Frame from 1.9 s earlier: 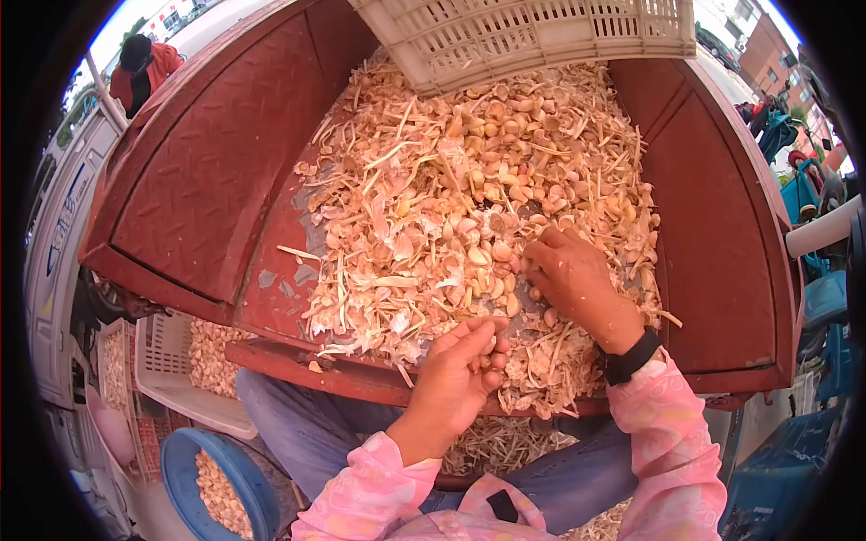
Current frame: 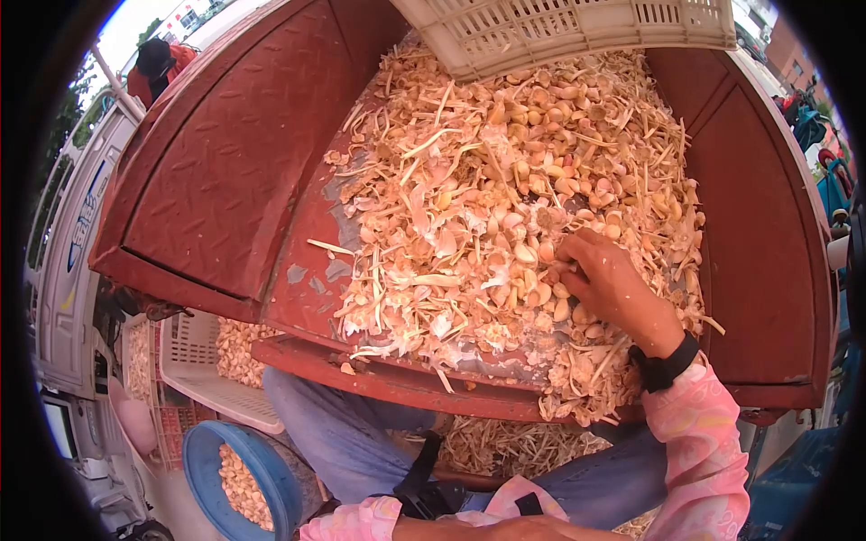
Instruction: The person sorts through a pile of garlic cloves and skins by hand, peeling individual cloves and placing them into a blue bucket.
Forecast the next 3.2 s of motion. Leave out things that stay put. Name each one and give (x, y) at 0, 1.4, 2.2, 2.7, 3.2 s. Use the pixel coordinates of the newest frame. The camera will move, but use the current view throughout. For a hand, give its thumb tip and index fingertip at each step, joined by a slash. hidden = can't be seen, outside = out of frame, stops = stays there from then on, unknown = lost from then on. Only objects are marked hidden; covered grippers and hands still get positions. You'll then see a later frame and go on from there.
garlic clove with papery skin: hidden hidden (580, 321) (572, 325) (567, 335)
left hand: outside (549, 293)/(560, 276) (572, 340)/(568, 318) (558, 334)/(562, 323) (554, 329)/(571, 320)
right hand: (567, 271)/(570, 259) outside (587, 346)/(596, 331) (582, 353)/(584, 335) (584, 365)/(583, 334)

